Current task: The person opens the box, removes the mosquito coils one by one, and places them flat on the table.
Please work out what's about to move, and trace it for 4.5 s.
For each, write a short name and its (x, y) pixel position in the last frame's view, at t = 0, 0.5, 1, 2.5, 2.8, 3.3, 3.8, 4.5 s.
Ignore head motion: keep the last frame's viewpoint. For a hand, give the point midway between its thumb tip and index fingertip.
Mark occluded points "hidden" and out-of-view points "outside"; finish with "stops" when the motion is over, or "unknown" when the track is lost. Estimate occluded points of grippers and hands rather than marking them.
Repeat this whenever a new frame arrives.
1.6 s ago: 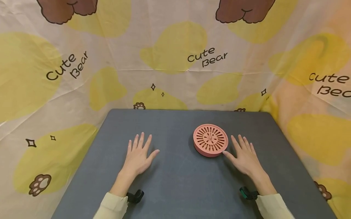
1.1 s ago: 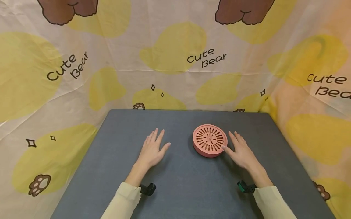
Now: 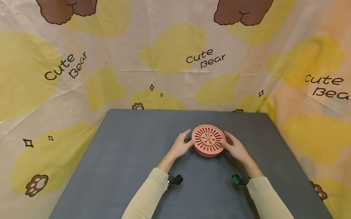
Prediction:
pink slotted round lid: (208, 139) (209, 139) (205, 139) (182, 141) stops
round pink box base: (208, 143) (209, 143) (205, 143) (182, 146) stops
left hand: (191, 135) (193, 136) (190, 136) (166, 138) (164, 136) (173, 136) (179, 138) (181, 140)
right hand: (221, 136) (221, 138) (216, 138) (193, 140) stops

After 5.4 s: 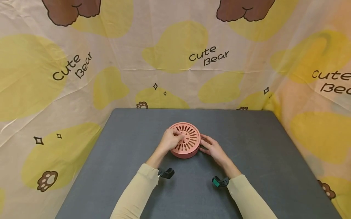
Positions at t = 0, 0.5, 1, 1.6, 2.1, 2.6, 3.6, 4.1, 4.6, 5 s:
pink slotted round lid: (184, 137) (175, 136) (163, 134) (148, 133) (138, 135) (135, 138) stops
left hand: (182, 136) (172, 135) (160, 133) (145, 132) (135, 133) (132, 136) (151, 136) (166, 140) (171, 140) (168, 142)
right hand: (198, 137) (196, 140) (196, 140) (197, 140) (197, 140) (196, 140) (196, 140) (196, 140) (194, 140) (191, 140)

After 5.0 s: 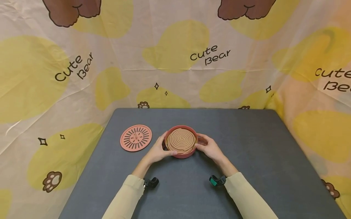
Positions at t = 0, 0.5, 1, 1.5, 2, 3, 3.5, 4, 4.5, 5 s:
right hand: (193, 139) (196, 137) (189, 132) (178, 131) (176, 130) (176, 132) (176, 131) (179, 130) (178, 130) (184, 125)

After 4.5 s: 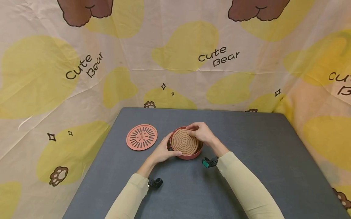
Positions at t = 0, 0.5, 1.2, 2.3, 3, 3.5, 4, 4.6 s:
tan spiral mosquito coil: (185, 142) (189, 138) (209, 125) (212, 129) stops
right hand: (184, 131) (191, 126) (214, 114) (217, 123) (215, 124) (217, 122) (211, 121) (200, 122)

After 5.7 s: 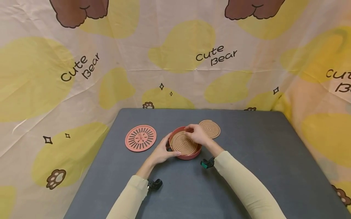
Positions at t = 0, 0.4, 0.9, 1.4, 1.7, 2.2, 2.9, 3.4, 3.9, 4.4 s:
tan spiral mosquito coil: (184, 143) (184, 143) (184, 143) (184, 143) (184, 143) (184, 143) (191, 137) (200, 133) (210, 130) (222, 126)
right hand: (182, 131) (181, 133) (181, 132) (183, 131) (182, 132) (182, 131) (190, 125) (200, 122) (212, 119) (225, 116)

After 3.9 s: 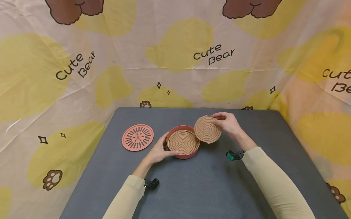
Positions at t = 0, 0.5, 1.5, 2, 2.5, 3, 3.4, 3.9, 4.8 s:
tan spiral mosquito coil: (208, 129) (219, 126) (231, 126) stops
right hand: (209, 119) (222, 115) (237, 118) (236, 122) (238, 122) (234, 117) (222, 118) (209, 123) (191, 128)

